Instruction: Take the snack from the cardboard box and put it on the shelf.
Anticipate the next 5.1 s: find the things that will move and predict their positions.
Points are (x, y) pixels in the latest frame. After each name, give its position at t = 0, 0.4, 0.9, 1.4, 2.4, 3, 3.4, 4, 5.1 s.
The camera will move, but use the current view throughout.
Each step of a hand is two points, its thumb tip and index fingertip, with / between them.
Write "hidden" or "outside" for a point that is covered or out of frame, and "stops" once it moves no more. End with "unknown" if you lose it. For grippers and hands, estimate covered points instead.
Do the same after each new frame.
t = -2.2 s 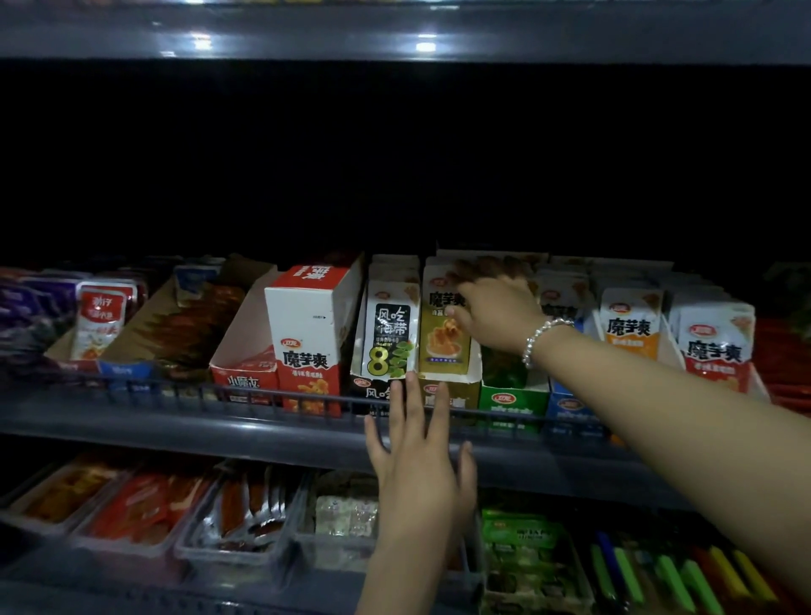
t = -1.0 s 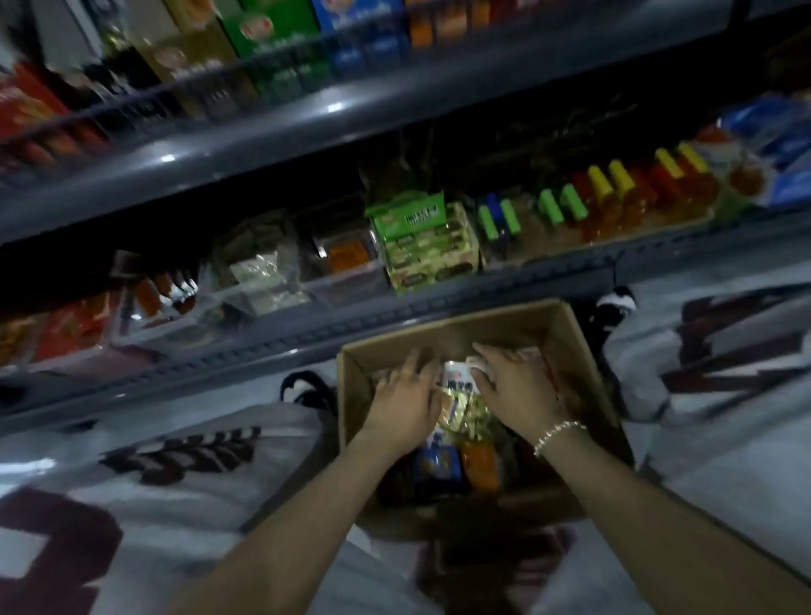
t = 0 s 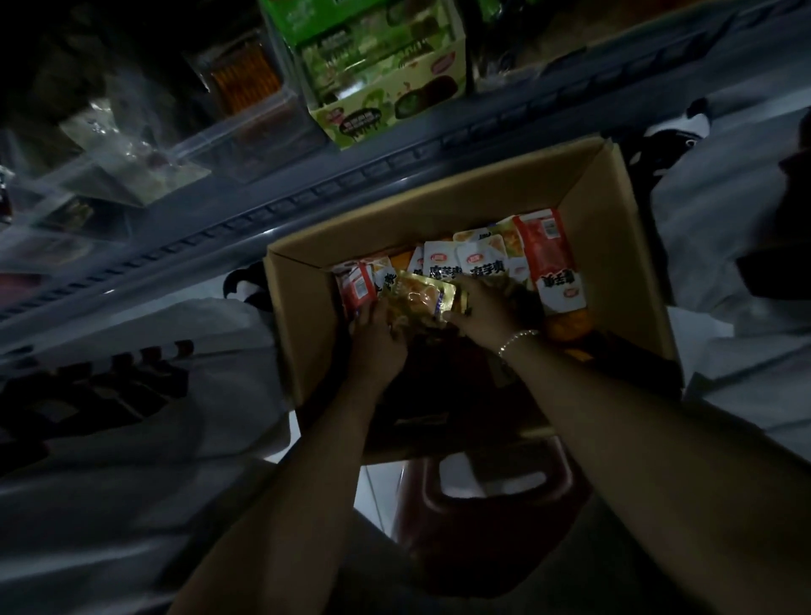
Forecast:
bunch of gold and white konjac snack packets: (424, 301) (408, 305) (403, 314) (415, 310) (384, 293) (377, 288) (392, 303) (393, 296) (394, 296)
left hand: (398, 324)/(386, 293) (375, 318)/(369, 303) (375, 334)/(351, 306) (388, 338)/(375, 308) (364, 248)/(369, 240) (323, 248)/(312, 235) (360, 296)/(348, 266) (373, 292)/(367, 265) (367, 282)/(380, 267)
right hand: (443, 316)/(454, 275) (424, 332)/(427, 295) (413, 323)/(423, 318) (421, 314)/(440, 301) (404, 272)/(405, 245) (449, 274)/(449, 255) (471, 245)/(473, 226) (486, 223)/(491, 201) (440, 234)/(456, 199)

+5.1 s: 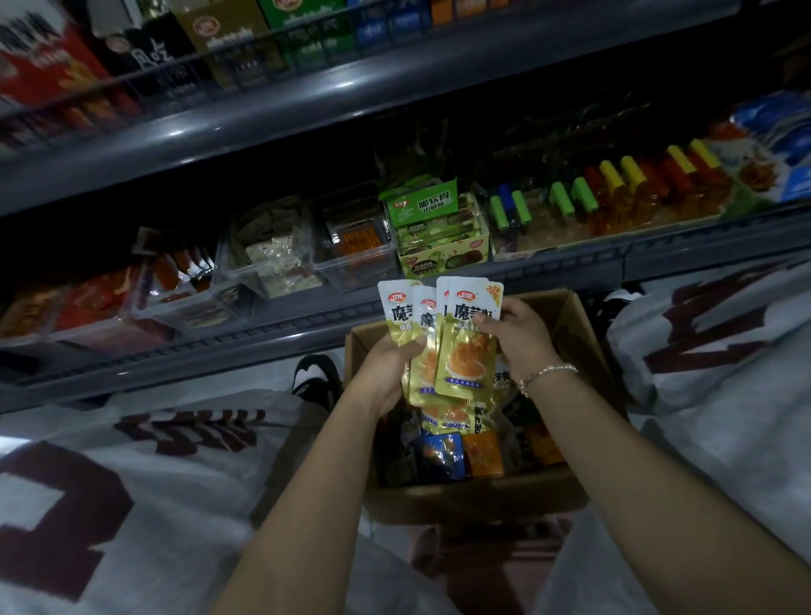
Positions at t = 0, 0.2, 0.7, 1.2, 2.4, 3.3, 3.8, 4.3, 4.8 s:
bunch of gold and white konjac snack packets: (444, 342) (440, 329) (432, 226) (388, 90) outside outside outside outside outside
left hand: (426, 339)/(434, 332) (429, 331)/(432, 321) (428, 235)/(414, 212) (326, 91)/(350, 98) outside outside outside outside/(186, 6) outside
right hand: (470, 318)/(480, 304) (466, 304)/(475, 292) (444, 193)/(463, 166) (377, 16)/outside outside outside outside outside outside

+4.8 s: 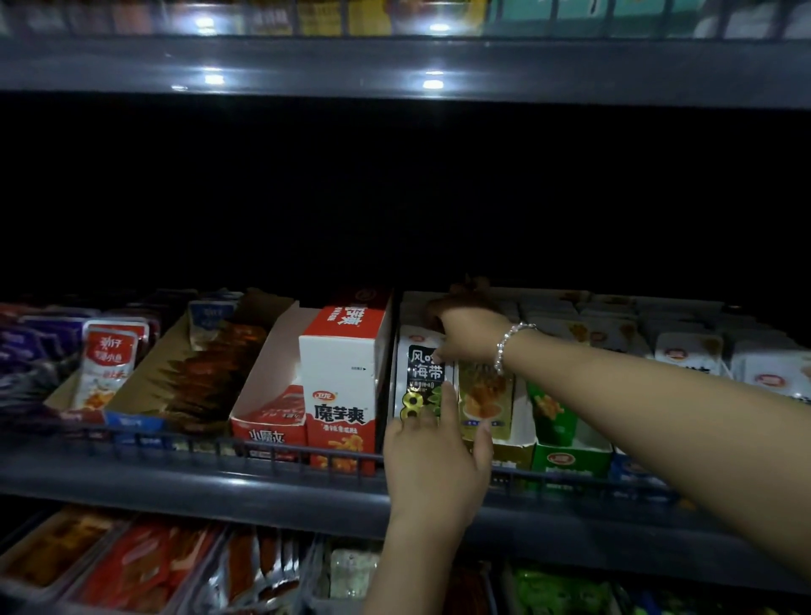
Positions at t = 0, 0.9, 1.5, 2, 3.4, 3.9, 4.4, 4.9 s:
left hand: (493, 421)/(452, 366) (484, 407)/(451, 359) (483, 417)/(445, 368) (490, 422)/(454, 378) outside outside outside outside
right hand: (431, 352)/(432, 325) (435, 328)/(431, 289) (437, 322)/(437, 314) (497, 362)/(490, 333) outside outside outside outside

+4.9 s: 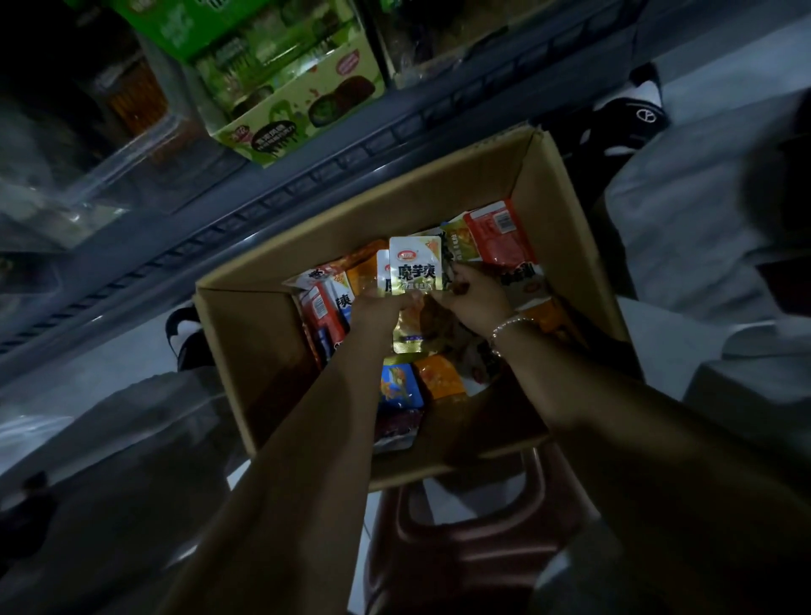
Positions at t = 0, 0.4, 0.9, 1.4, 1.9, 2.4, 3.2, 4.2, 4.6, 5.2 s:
bunch of gold and white konjac snack packets: (414, 289) (392, 298) (274, 331) (100, 382) outside outside outside outside outside outside
left hand: (422, 286)/(387, 287) (397, 303)/(385, 290) (256, 326)/(250, 302) (60, 355)/(53, 365) outside outside outside outside unknown
right hand: (435, 290)/(438, 271) (408, 291)/(428, 276) (293, 308)/(318, 259) (140, 374)/(153, 315) (5, 477)/(6, 308) outside unknown

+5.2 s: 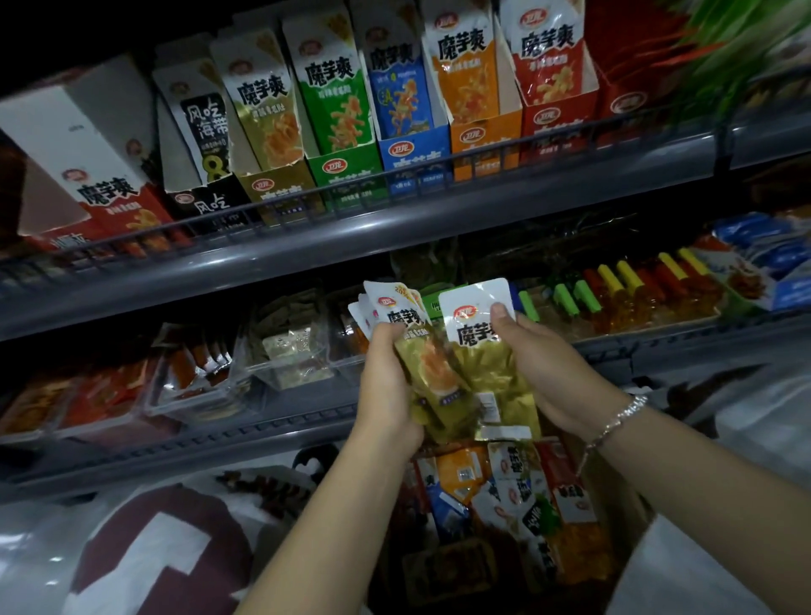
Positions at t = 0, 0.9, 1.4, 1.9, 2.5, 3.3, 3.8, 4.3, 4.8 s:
bunch of gold and white konjac snack packets: (450, 361) (461, 370) (458, 360) (463, 343) (408, 293) (351, 251) (273, 174) (211, 98) (192, 71)
left hand: (415, 325)/(452, 330) (460, 328)/(467, 331) (436, 336)/(475, 335) (448, 324)/(442, 308) (403, 291)/(388, 269) (353, 249)/(322, 221) (265, 165)/(242, 139) (192, 111)/(166, 96) (167, 117)/(143, 122)
right hand: (489, 299)/(490, 298) (467, 334)/(455, 322) (473, 318)/(474, 336) (481, 306)/(484, 303) (455, 304)/(435, 300) (382, 234)/(378, 267) (263, 150)/(291, 138) (178, 90)/(177, 75) (163, 59)/(160, 46)

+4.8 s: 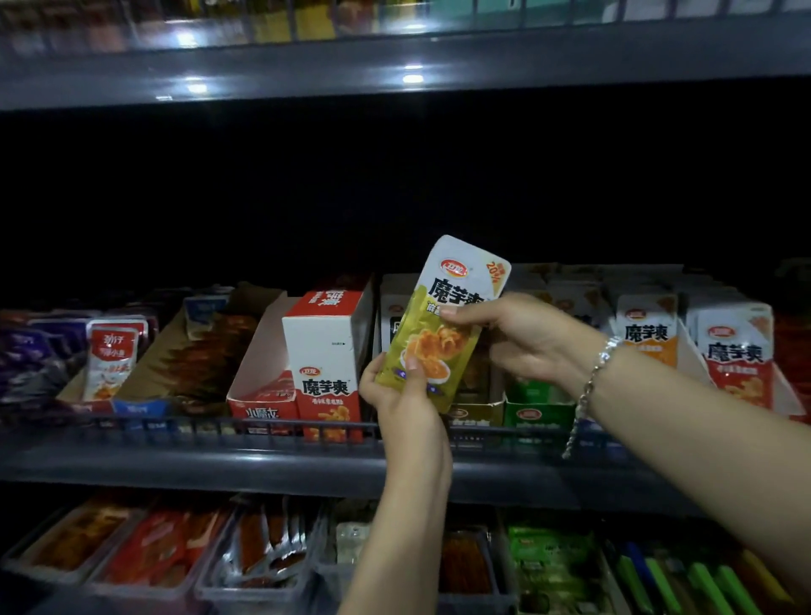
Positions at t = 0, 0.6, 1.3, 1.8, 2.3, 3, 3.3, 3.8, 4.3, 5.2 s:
bunch of gold and white konjac snack packets: (444, 323) (467, 305) (463, 349) (464, 350) (466, 351) (466, 351) hidden hidden hidden hidden
left hand: (413, 352)/(386, 347) (466, 387)/(418, 340) (465, 389)/(419, 342) (467, 391)/(421, 345) (495, 428)/(467, 381) outside outside outside outside outside
right hand: (436, 319)/(432, 306) (454, 300)/(477, 293) (459, 353)/(457, 282) (463, 348)/(466, 277) (508, 372)/(510, 324) outside outside outside outside outside

